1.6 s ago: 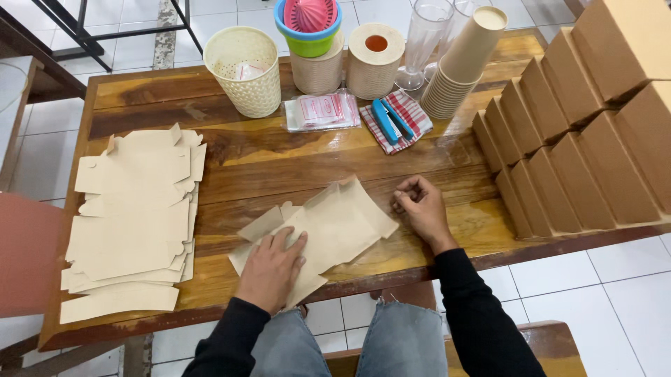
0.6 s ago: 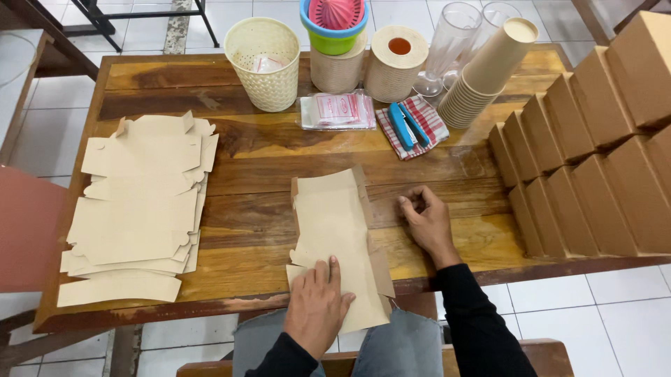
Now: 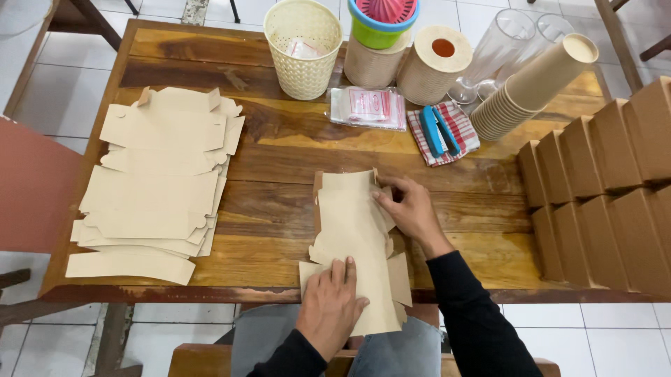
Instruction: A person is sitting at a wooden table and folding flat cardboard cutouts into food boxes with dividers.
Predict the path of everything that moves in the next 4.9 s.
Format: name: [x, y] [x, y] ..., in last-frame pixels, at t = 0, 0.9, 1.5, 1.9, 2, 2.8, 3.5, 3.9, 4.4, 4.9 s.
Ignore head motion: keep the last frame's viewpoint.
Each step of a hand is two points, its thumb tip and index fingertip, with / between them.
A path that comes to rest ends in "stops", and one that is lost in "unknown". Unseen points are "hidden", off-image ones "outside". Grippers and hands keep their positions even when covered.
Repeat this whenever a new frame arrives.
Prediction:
tan cardboard food box cutout: [354, 251] [363, 259] [368, 269] [368, 270] [369, 270] [366, 270] [363, 268] [362, 267] [362, 267] [356, 265]
left hand: [366, 302]/[350, 258] [388, 173]/[379, 175] [380, 195]/[375, 165] [379, 195]/[361, 169] [378, 195]/[358, 169] [376, 198]/[355, 170] [378, 198]/[354, 168] [374, 200]/[356, 169] [379, 211]/[358, 166] [323, 205]/[318, 199]
right hand: [377, 196]/[378, 179] [393, 197]/[396, 190] [393, 197]/[396, 183] [386, 196]/[392, 184] [386, 196]/[391, 184] [387, 199]/[389, 186] [389, 198]/[396, 191] [384, 201]/[394, 191] [384, 198]/[394, 191] [390, 191]/[396, 190]

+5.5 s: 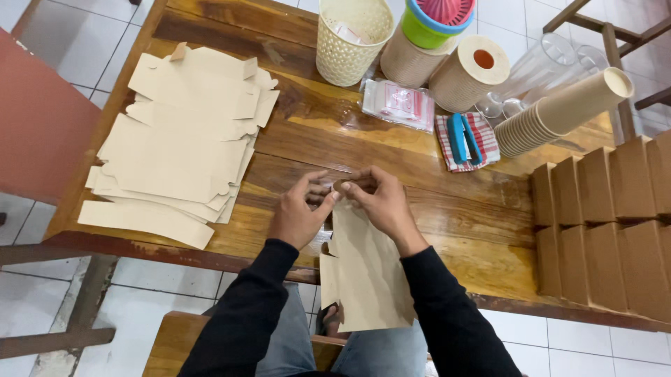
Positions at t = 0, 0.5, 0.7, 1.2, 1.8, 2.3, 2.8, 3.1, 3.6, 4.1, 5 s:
left hand: [334, 197]/[326, 173] [327, 192]/[314, 162] [327, 192]/[312, 161] [332, 193]/[314, 162] [337, 192]/[333, 177] [348, 185]/[347, 181] [341, 190]/[340, 184] [339, 192]/[335, 173] [347, 190]/[348, 152] [348, 186]/[358, 144] [353, 184]/[361, 137]
right hand: [344, 189]/[348, 178] [343, 195]/[351, 188] [342, 194]/[351, 188] [345, 191]/[353, 188] [341, 192]/[351, 185] [344, 190]/[346, 185] [354, 193]/[355, 189] [395, 186]/[406, 180] [409, 203]/[415, 206] [411, 198]/[419, 205] [405, 195]/[418, 205]

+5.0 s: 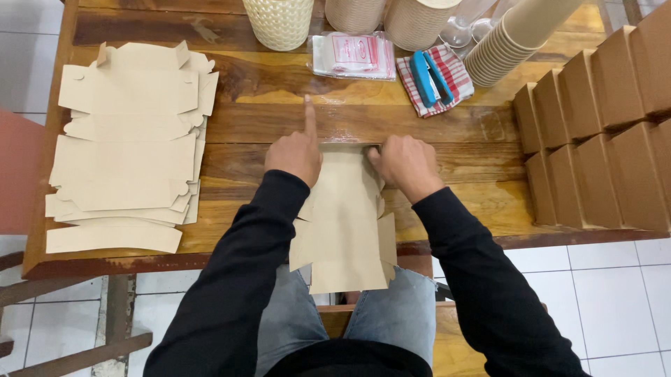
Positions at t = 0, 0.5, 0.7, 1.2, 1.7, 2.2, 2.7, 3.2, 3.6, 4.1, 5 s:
tan cardboard food box cutout: [345, 218] [346, 219] [346, 221] [345, 211] [345, 212] [339, 205] [338, 204] [348, 189] [374, 193] [373, 188] [363, 183]
left hand: [312, 153]/[308, 101] [307, 156]/[313, 101] [306, 157]/[310, 102] [316, 144]/[298, 92] [285, 195]/[288, 177] [290, 180]/[289, 168] [288, 192]/[283, 174] [310, 204]/[297, 167] [329, 217]/[331, 190] [342, 215]/[336, 182] [349, 219]/[337, 202]
right hand: [373, 153]/[391, 161] [375, 156]/[391, 162] [373, 157]/[390, 161] [368, 147]/[387, 161] [395, 168]/[395, 192] [307, 231]/[326, 222] [285, 239]/[311, 216] [335, 226]/[337, 217] [354, 217]/[351, 208] [351, 209]/[358, 183] [356, 218]/[359, 181]

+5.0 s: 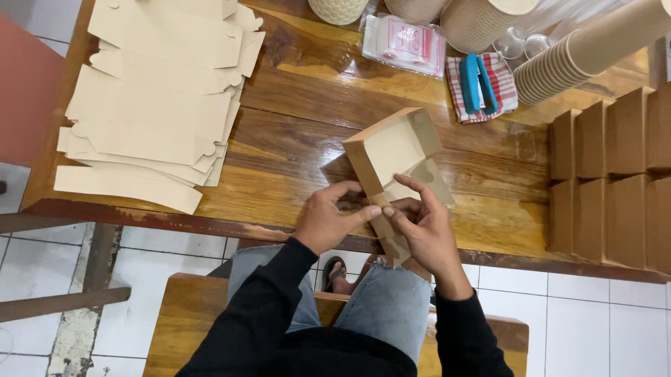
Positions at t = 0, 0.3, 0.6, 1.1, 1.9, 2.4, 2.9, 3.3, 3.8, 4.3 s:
tan cardboard food box cutout: [402, 178] [398, 174] [397, 172] [398, 171] [399, 174] [397, 173] [389, 174] [388, 173] [393, 174] [395, 174]
left hand: [382, 212]/[369, 192] [379, 209]/[370, 191] [378, 207]/[369, 188] [374, 200]/[368, 188] [377, 205]/[367, 187] [367, 209]/[354, 200] [370, 214]/[376, 210] [375, 209]/[365, 211] [377, 217]/[381, 212] [403, 218]/[405, 213]
right hand: [387, 213]/[396, 176] [388, 207]/[393, 180] [385, 207]/[390, 182] [386, 209]/[390, 184] [385, 219]/[389, 187] [385, 223]/[387, 183] [384, 222]/[386, 183] [387, 225]/[387, 193] [407, 238]/[428, 208] [439, 224]/[435, 222]

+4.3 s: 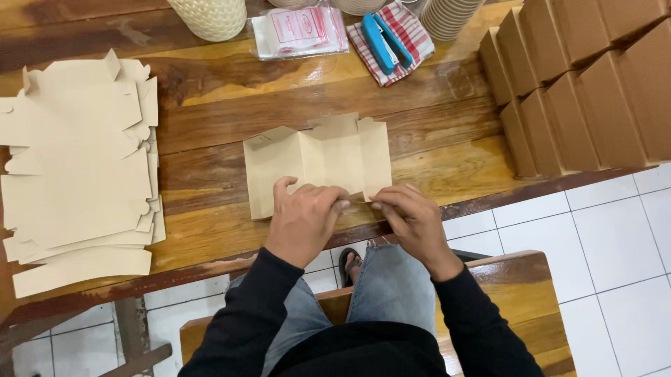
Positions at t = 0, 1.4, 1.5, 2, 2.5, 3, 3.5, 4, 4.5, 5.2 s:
tan cardboard food box cutout: [318, 168] [312, 162] [311, 163] [314, 162] [311, 163] [317, 160] [317, 161] [321, 162] [324, 163] [308, 154]
left hand: [344, 206]/[345, 200] [351, 202]/[355, 197] [352, 204]/[357, 199] [352, 201]/[360, 196] [348, 203]/[356, 197] [324, 207]/[351, 167] [327, 208]/[351, 167] [329, 208]/[347, 181] [315, 208]/[319, 208] [350, 225]/[343, 203]
right hand: [376, 200]/[369, 200] [366, 199]/[368, 187] [368, 200]/[368, 188] [369, 197]/[372, 187] [368, 202]/[376, 185] [366, 204]/[358, 187] [366, 204]/[360, 194] [365, 208]/[366, 202] [389, 177]/[391, 168] [365, 210]/[353, 197]

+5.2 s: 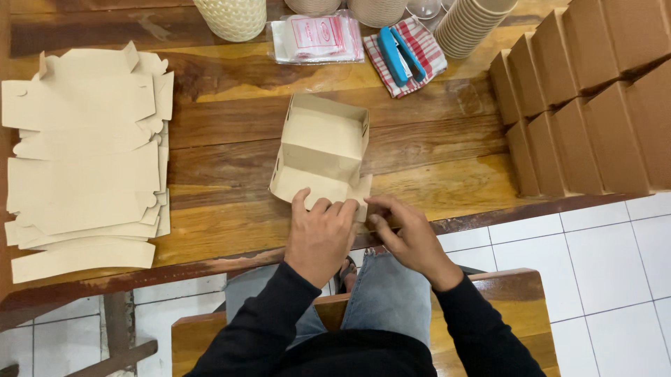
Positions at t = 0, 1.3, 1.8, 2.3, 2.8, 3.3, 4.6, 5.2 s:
tan cardboard food box cutout: [321, 159] [325, 153] [320, 156] [317, 157] [314, 156] [307, 162] [312, 150] [321, 146]
left hand: [357, 232]/[352, 210] [321, 212]/[326, 191] [319, 197]/[314, 156] [320, 191]/[306, 147] [327, 192]/[334, 181] [329, 193]/[337, 180] [330, 191]/[340, 178] [332, 196]/[341, 191]
right hand: [374, 218]/[362, 205] [356, 190]/[344, 182] [347, 190]/[339, 183] [343, 194]/[343, 181] [342, 193]/[342, 177] [339, 188]/[342, 179] [336, 189]/[352, 172] [343, 187]/[359, 177]

